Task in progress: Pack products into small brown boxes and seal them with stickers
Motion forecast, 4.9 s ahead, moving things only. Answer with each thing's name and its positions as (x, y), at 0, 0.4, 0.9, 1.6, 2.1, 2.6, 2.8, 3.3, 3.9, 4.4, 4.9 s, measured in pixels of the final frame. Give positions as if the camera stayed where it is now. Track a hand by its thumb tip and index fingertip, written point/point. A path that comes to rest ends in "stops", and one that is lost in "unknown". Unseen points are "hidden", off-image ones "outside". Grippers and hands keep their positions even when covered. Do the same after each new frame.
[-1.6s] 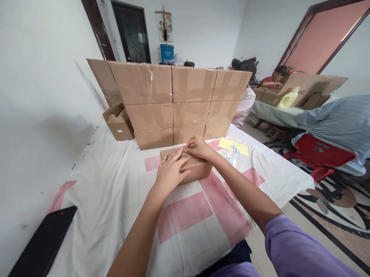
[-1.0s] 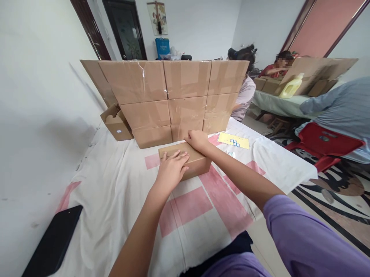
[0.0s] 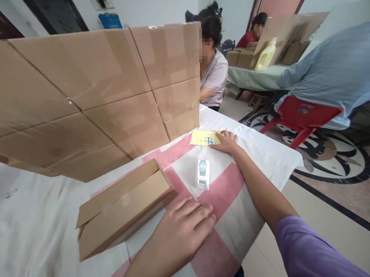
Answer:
yellow sticker sheet: (205, 138) (202, 139) (199, 138) (173, 155) (183, 170) (178, 167) (177, 160) (192, 154) (199, 148) (198, 145) (198, 145)
small blue-edged white sticker: hidden hidden hidden hidden hidden (190, 174) (192, 168) (219, 130) (227, 127) (198, 158) (186, 183)
left hand: (206, 222)/(213, 219) (223, 208)/(229, 208) (209, 203)/(212, 209) (190, 182)/(180, 176) (181, 176)/(182, 189) (177, 176)/(179, 187) (174, 175)/(174, 189) (187, 142)/(175, 139) (204, 137)/(201, 131) (198, 157)/(195, 159) (177, 187)/(179, 195)
right hand: (210, 145)/(215, 135) (208, 147)/(213, 133) (208, 141)/(210, 138) (190, 164)/(193, 168) (189, 181)/(199, 190) (192, 174)/(198, 184) (195, 168)/(200, 177) (221, 132)/(220, 140) (229, 128)/(229, 136) (201, 159)/(198, 163) (187, 184)/(189, 192)

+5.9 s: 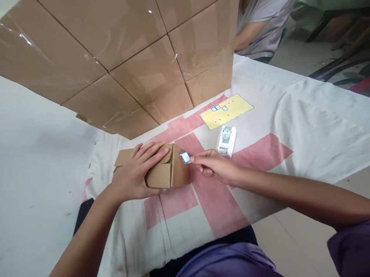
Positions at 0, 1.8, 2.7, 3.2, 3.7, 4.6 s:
small blue-edged white sticker: (185, 157) hidden (184, 169) stops

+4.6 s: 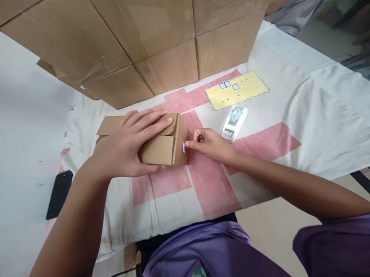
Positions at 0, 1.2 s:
right hand: (183, 143)/(195, 144) (185, 162)/(187, 136)

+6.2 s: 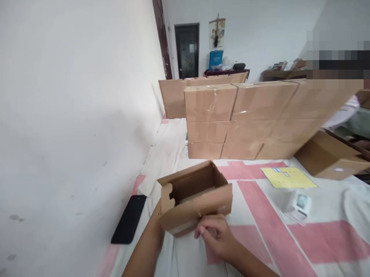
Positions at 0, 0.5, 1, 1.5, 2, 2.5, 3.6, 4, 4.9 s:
small brown cardboard box: hidden (236, 246) (236, 246) (237, 249) outside outside (243, 256) (251, 260) (245, 252)
purple tissue pack: hidden (195, 180) (238, 220) (248, 213) (261, 257) (237, 270) (228, 229) stops
right hand: (200, 227)/(199, 241) outside (278, 273)/(296, 241) (259, 242)/(261, 187) outside/(261, 217) outside/(231, 236) (261, 249)/(249, 239) outside/(276, 261) (278, 243)/(269, 214)

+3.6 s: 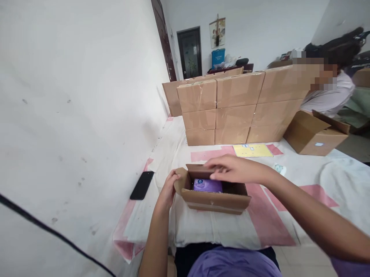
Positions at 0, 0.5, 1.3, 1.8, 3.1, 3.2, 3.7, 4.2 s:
white tape dispenser: (279, 169) (279, 169) (279, 169) (279, 169) (275, 175) (276, 175) (275, 173) (267, 174)
left hand: (181, 174)/(182, 170) (196, 176)/(193, 166) (201, 186)/(203, 183) (230, 195)/(224, 179) (278, 188)/(267, 169) (278, 187)/(267, 169) (275, 185)/(264, 168) (273, 181)/(260, 164)
right hand: (216, 175)/(212, 174) (248, 198)/(231, 190) (240, 185)/(235, 167) (238, 184)/(234, 172) (288, 172)/(291, 173) (284, 174)/(288, 174) (269, 173)/(286, 174) (269, 179)/(280, 175)

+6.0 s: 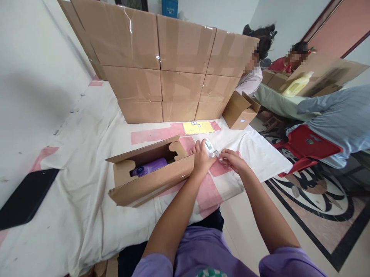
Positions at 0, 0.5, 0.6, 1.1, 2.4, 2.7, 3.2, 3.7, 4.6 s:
white tape dispenser: (209, 148) (208, 148) (208, 149) (208, 149) (216, 142) stops
left hand: (215, 156)/(205, 140) (214, 156)/(204, 140) (214, 156)/(205, 140) (211, 154)/(204, 140) (223, 147)/(216, 137) (220, 171)/(219, 167) (157, 193)/(149, 188) (139, 174)/(140, 158) unknown
right hand: (217, 156)/(224, 157) (215, 154)/(216, 157) (215, 155)/(216, 157) (215, 156)/(217, 159) (235, 156)/(231, 149) (226, 167)/(221, 161) (202, 188)/(194, 175) (169, 166)/(164, 157) (155, 165)/(154, 167)

